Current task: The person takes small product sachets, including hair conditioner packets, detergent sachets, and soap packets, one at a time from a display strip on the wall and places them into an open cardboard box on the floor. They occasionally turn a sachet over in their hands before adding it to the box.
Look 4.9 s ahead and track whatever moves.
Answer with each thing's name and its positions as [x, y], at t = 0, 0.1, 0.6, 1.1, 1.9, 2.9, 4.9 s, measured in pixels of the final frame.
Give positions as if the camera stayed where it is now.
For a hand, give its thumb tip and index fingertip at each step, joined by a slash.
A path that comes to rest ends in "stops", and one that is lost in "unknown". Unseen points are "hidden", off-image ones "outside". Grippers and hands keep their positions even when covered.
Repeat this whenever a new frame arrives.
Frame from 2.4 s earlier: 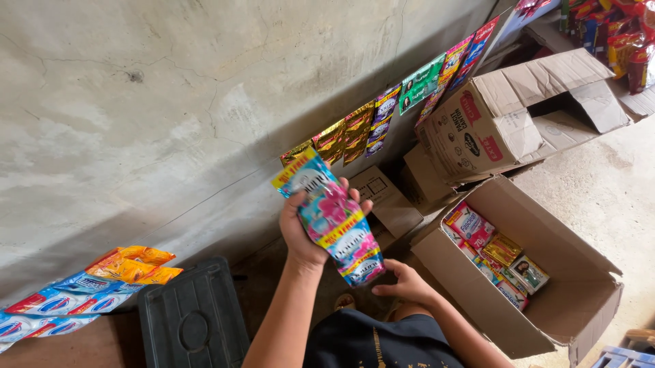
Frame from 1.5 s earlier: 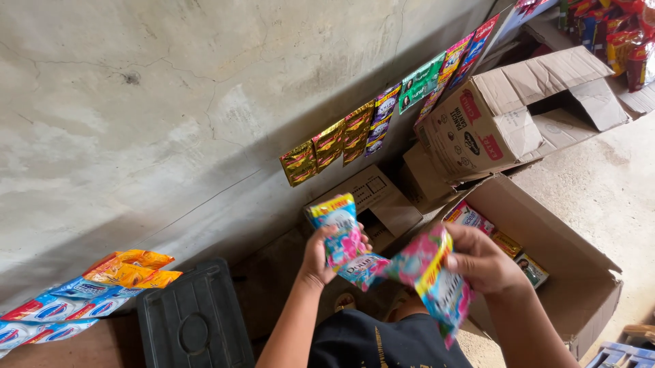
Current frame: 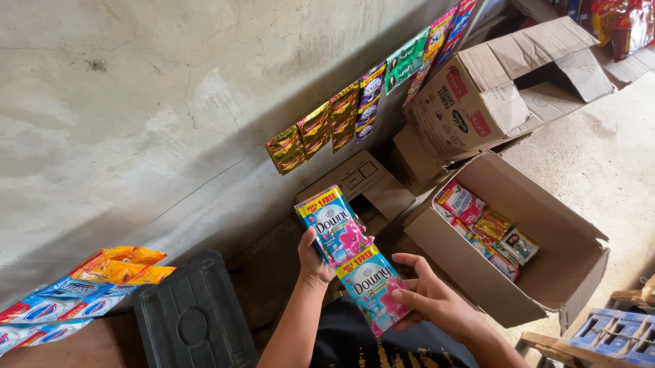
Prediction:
blue and pink Downy sachet strip: [352, 260] [354, 261] [358, 244] [409, 247] [467, 273] [544, 268] [533, 254]
left hand: [310, 228]/[343, 209] [313, 231]/[346, 211] [344, 244]/[369, 231] [420, 289]/[379, 225] [443, 287]/[435, 263] [483, 262]/[482, 255] unknown
right hand: [395, 287]/[390, 258] [398, 285]/[391, 253] [392, 259]/[386, 236] [415, 258]/[413, 239] [461, 283]/[445, 267] [568, 281]/[523, 273] [524, 263]/[517, 262]

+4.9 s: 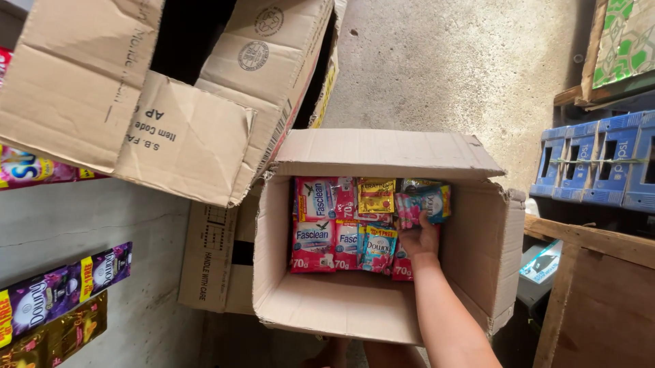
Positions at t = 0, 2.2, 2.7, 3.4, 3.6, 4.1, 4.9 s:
blue and pink Downy sachet strip: [423, 205] [398, 220] stops
right hand: [426, 209]/[420, 204] [402, 242]/[398, 233] [361, 294]/[356, 284] [312, 338]/[309, 330] [312, 339]/[308, 331] [272, 363]/[275, 359] outside

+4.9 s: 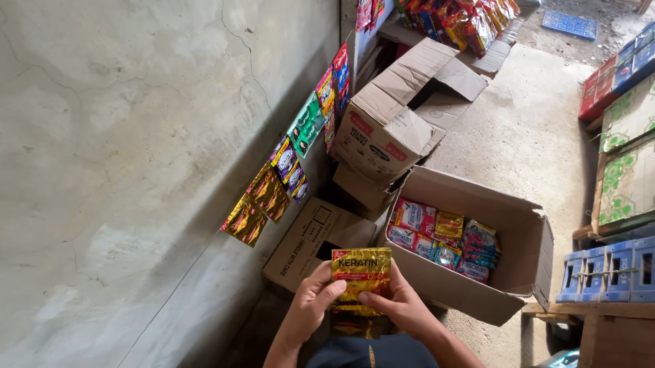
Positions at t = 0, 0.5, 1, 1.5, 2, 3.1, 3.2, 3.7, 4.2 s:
gold Keratin sachet strip: [360, 284] [362, 294] [376, 293] [357, 303] [351, 302] [368, 288] [369, 291] [388, 293] [439, 283]
left hand: [342, 284]/[353, 268] [349, 281]/[341, 249] [351, 285]/[361, 280] [306, 266]/[329, 252] [305, 244]/[322, 239] [332, 270]/[368, 271] [343, 273]/[372, 273] [376, 283]/[386, 277] [423, 285]/[422, 280]
right hand: [365, 296]/[375, 249] [375, 298]/[360, 262] [404, 292]/[371, 271] [386, 301]/[358, 285] [382, 319]/[366, 310] [380, 294]/[373, 277] [382, 297]/[378, 280] [409, 302]/[405, 292] [432, 304]/[431, 292]

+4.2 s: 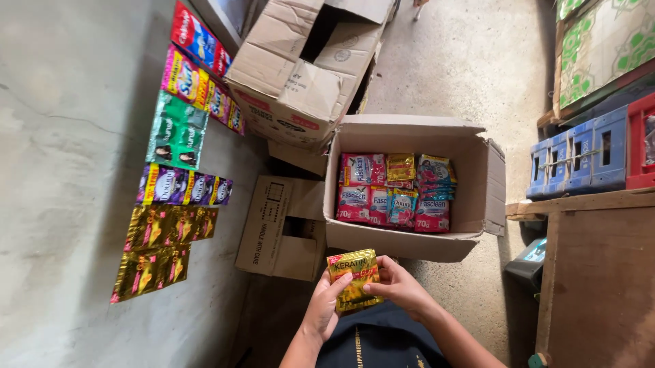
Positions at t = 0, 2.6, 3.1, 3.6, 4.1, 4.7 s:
gold Keratin sachet strip: [355, 279] [398, 153] stops
gold Keratin sachet strip: [150, 272] [150, 272] [150, 272] [150, 272] [166, 249] [75, 275]
left hand: [347, 275]/[349, 264] [343, 301]/[340, 298] [251, 285]/[249, 277] [152, 274]/[143, 270] [149, 261]/[155, 258] [49, 300]/[38, 284]
right hand: [364, 285]/[365, 268] [406, 181]/[404, 180] [374, 205]/[370, 203] [361, 232]/[357, 231] [358, 243]/[354, 242] [326, 239]/[323, 238]

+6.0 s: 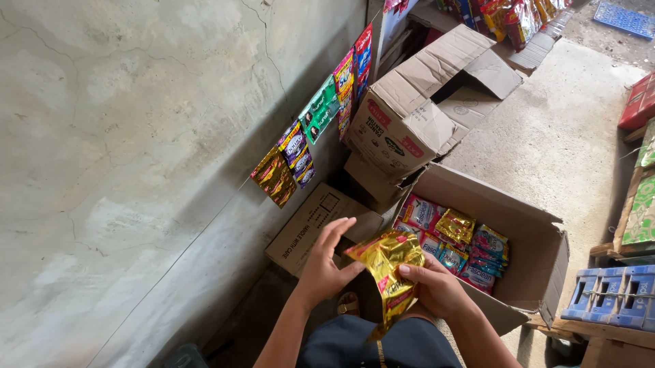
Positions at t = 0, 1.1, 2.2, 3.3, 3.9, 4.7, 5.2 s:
gold Keratin sachet strip: [389, 271] [367, 270] [375, 279] [371, 266] [377, 271] [410, 311] [423, 304]
left hand: [359, 264]/[351, 219] [346, 238]/[363, 212] [320, 202]/[332, 182] [357, 245]/[373, 231] [372, 258]/[392, 250] [406, 278]/[409, 286] [417, 275]/[418, 280]
right hand: [404, 265]/[391, 249] [383, 271]/[376, 273] [425, 324]/[405, 306] [393, 269]/[381, 272] [401, 283]/[407, 282] [425, 287]/[419, 292] [442, 300]/[433, 292]

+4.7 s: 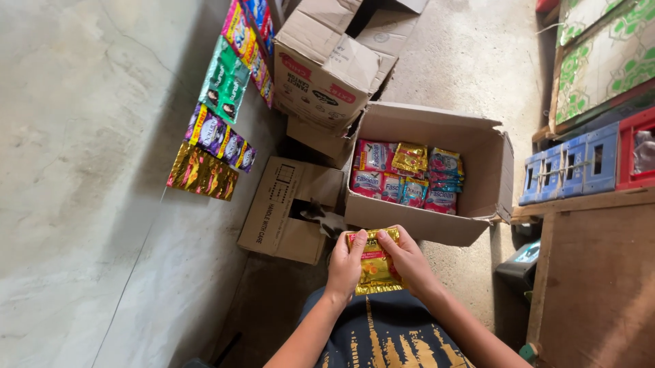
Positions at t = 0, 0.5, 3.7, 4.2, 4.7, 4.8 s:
gold Keratin sachet strip: [409, 158] [409, 158] [406, 132] stops
gold Keratin sachet strip: [375, 262] [386, 249] [391, 171] stops
left hand: [361, 233]/[367, 239] [373, 223]/[377, 226] unknown
right hand: [383, 233]/[379, 239] [403, 239]/[394, 233] [396, 152]/[389, 145] [397, 153]/[391, 150] [410, 172]/[413, 168] [421, 170]/[423, 166]

